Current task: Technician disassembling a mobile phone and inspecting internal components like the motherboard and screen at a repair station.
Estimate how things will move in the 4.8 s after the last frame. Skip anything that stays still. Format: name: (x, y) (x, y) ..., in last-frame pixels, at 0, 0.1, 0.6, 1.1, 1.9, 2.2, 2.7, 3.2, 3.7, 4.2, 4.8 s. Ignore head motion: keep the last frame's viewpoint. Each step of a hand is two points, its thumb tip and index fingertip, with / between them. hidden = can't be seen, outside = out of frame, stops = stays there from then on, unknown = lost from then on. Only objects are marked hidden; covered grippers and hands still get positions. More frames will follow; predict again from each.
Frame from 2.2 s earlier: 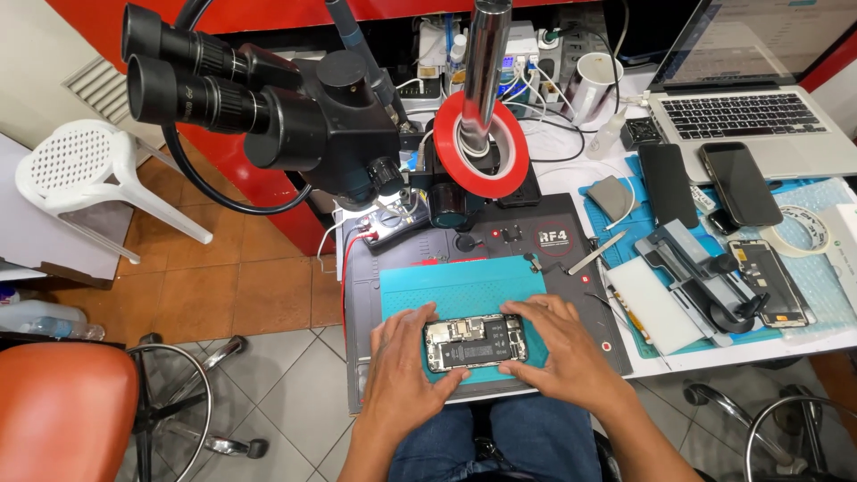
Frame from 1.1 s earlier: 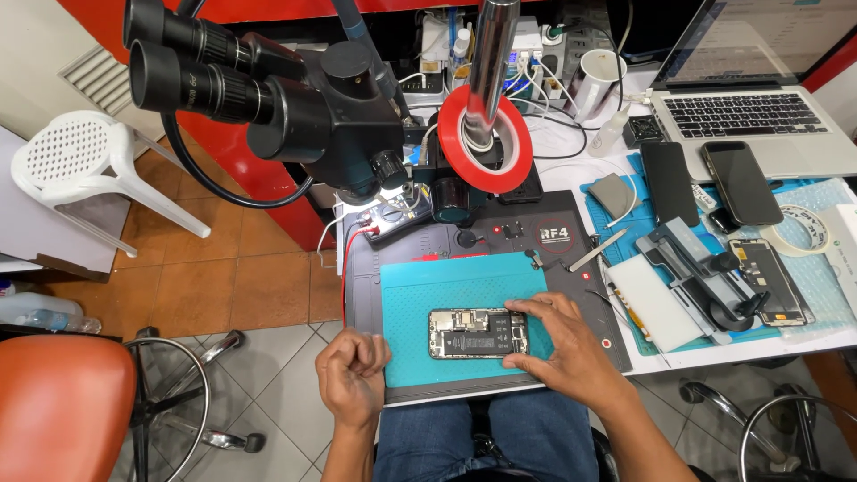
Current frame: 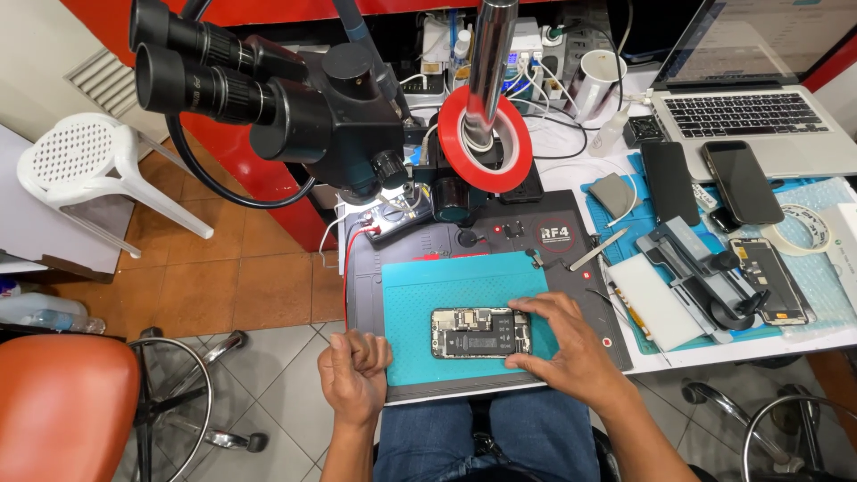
red screen packaging box: hidden hidden hidden hidden hidden hidden hidden hidden hidden (157, 200) (247, 326)
left hand: (336, 335)/(353, 370) (339, 334)/(354, 370) (348, 331)/(356, 369) (356, 330)/(358, 369) (369, 331)/(364, 370) (375, 329)/(365, 367) (379, 328)/(367, 365) (381, 331)/(366, 368) (384, 334)/(370, 368) (381, 332)/(380, 354) (277, 344)/(285, 318)

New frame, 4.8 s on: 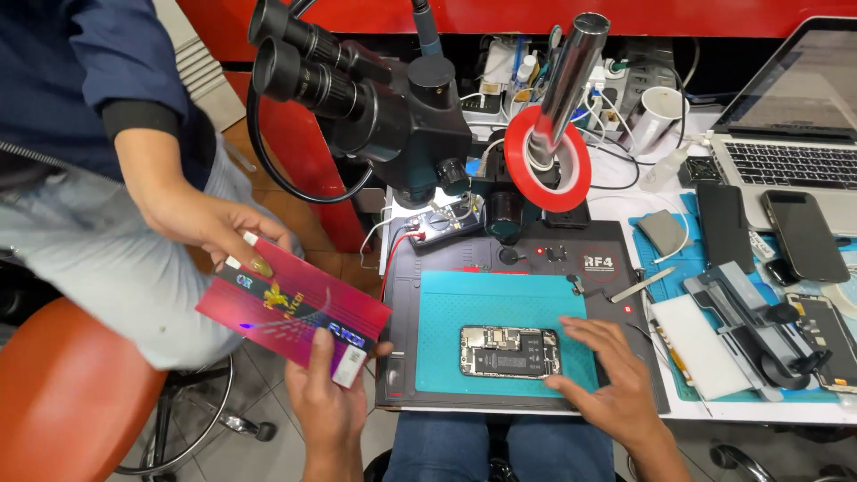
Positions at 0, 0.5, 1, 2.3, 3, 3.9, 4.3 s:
red screen packaging box: (295, 311) (511, 421) (520, 454) (483, 393) (482, 354) (473, 339) (469, 343)
left hand: (320, 332)/(328, 309) (506, 467)/(509, 432) (494, 455)/(517, 418) (476, 388)/(483, 356) (454, 333)/(469, 310) (435, 324)/(408, 287) (438, 330)/(401, 292)
right hand: (547, 381)/(566, 329) (578, 446)/(610, 366) (551, 427)/(551, 385) (545, 445)/(541, 413) (543, 404)/(540, 373) (560, 388)/(562, 376) (550, 386)/(559, 375)

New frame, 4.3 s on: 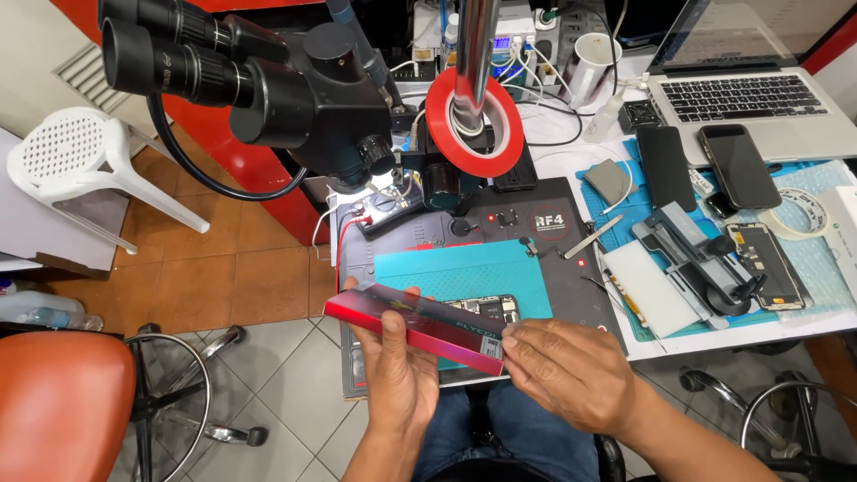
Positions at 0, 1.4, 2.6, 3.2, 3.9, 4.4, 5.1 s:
red screen packaging box: (416, 325) (388, 371) (346, 363) (216, 415) (646, 371) (646, 314) (619, 243)
black plastic tray: hidden hidden (486, 377) (514, 379) (833, 382) (744, 374) (625, 326)
replacement screen in plastic bag: hidden hidden (483, 366) (509, 374) (826, 371) (741, 364) (622, 320)
left hand: (387, 316)/(350, 281) (350, 359)/(330, 333) (312, 353)/(271, 335) (159, 438)/(155, 361) (676, 383)/(625, 287) (634, 283)/(619, 238) (580, 273)/(561, 238)
right hand: (502, 354)/(509, 343) (497, 420)/(494, 406) (498, 379)/(512, 375) (612, 417)/(590, 406) outside (832, 460)/outside (691, 397)/(698, 387)

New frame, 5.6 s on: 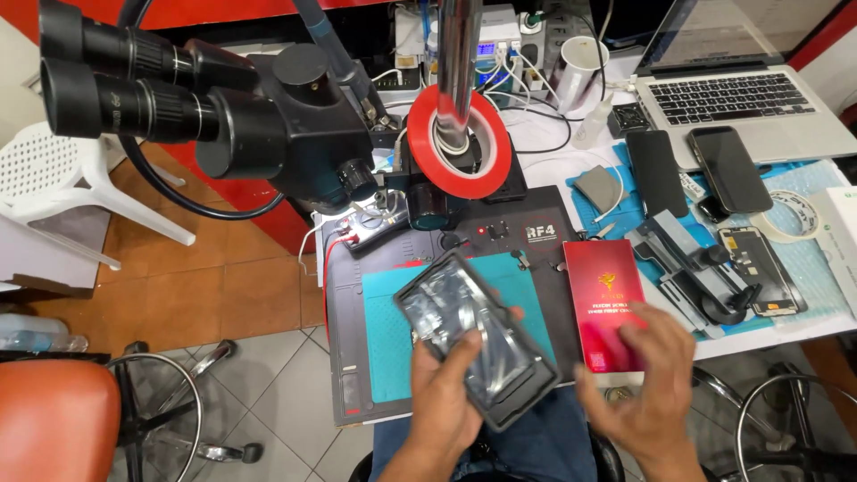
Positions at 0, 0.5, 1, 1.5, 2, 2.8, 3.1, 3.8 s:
red screen packaging box: (607, 303) (699, 290) (838, 272) outside outside stops
black plastic tray: (475, 339) (416, 365) (414, 370) (426, 377) (436, 376) (440, 380) (414, 369) (413, 366)
replacement screen in plastic bag: (470, 332) (411, 359) (409, 363) (421, 370) (430, 370) (435, 376) (410, 365) (407, 360)
white foam sheet: (645, 296) (645, 296) (645, 296) (645, 296) (645, 296) (645, 296) (618, 281) hidden
left hand: (481, 329)/(482, 297) (420, 357)/(403, 319) (416, 369)/(394, 326) (428, 371)/(408, 328) (425, 384)/(414, 353) (423, 399)/(414, 338) (400, 383)/(388, 321) (397, 375)/(390, 317)
right hand: (582, 364)/(628, 328) (696, 363)/(736, 300) (839, 321)/outside outside (650, 406)/(657, 366) (522, 348)/(535, 318) (614, 307)/(632, 274) unknown

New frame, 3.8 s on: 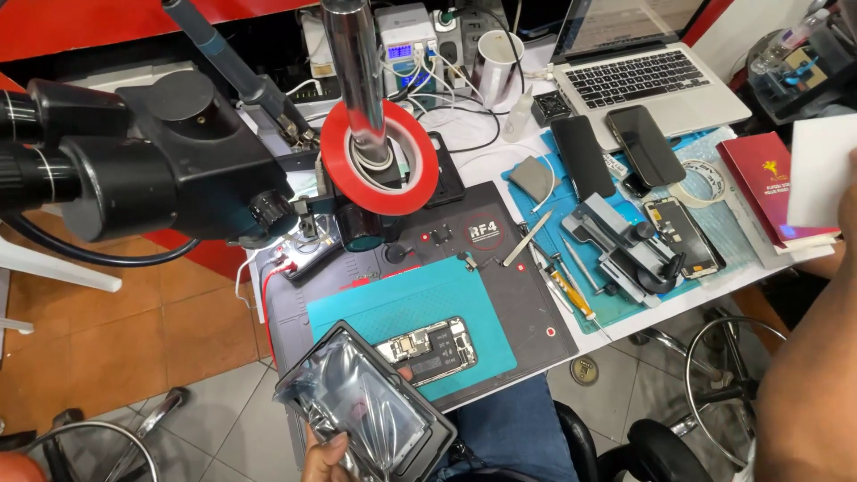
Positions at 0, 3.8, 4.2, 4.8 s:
black plastic tray: (366, 406) hidden hidden (347, 410)
replacement screen in plastic bag: (359, 400) hidden hidden (341, 406)
black phone case: (447, 174) (447, 174) (443, 177) (559, 270)

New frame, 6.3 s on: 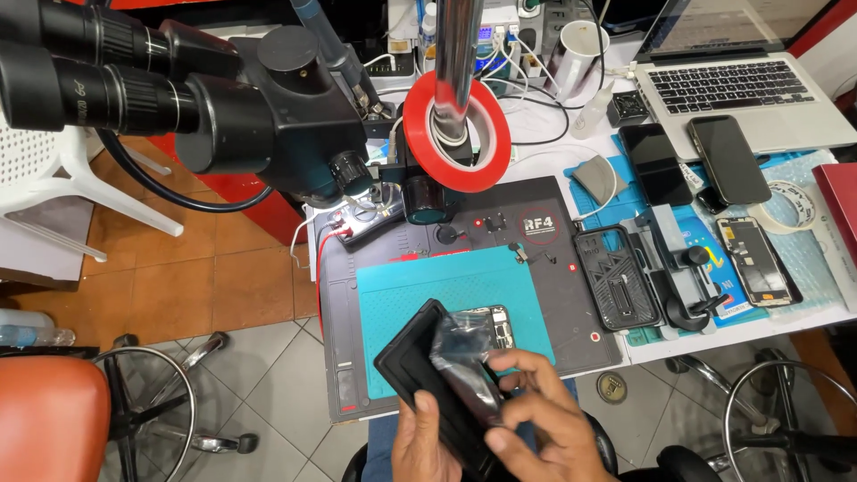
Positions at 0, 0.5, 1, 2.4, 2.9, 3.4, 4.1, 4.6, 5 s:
black plastic tray: (426, 375) (288, 389) (313, 386) outside hidden hidden hidden hidden hidden
replacement screen in plastic bag: (467, 368) (608, 370) (596, 379) (352, 389) (402, 392) (447, 423) (453, 425) (463, 435) (479, 440)
left hand: (421, 394)/(421, 349) (275, 363)/(272, 344) (295, 384)/(248, 346) (327, 396)/(325, 376) (404, 398)/(368, 360) (449, 424)/(482, 388) (430, 406)/(429, 430) (432, 416)/(418, 456) (443, 431)/(412, 481)
right hand: (496, 431)/(508, 438) (670, 402)/(661, 406) (645, 412)/(643, 414) (834, 216)/outside (766, 331)/(787, 306) (481, 368)/(472, 365) (492, 387)/(496, 364) (511, 375)/(512, 415) (501, 428)/(509, 444)

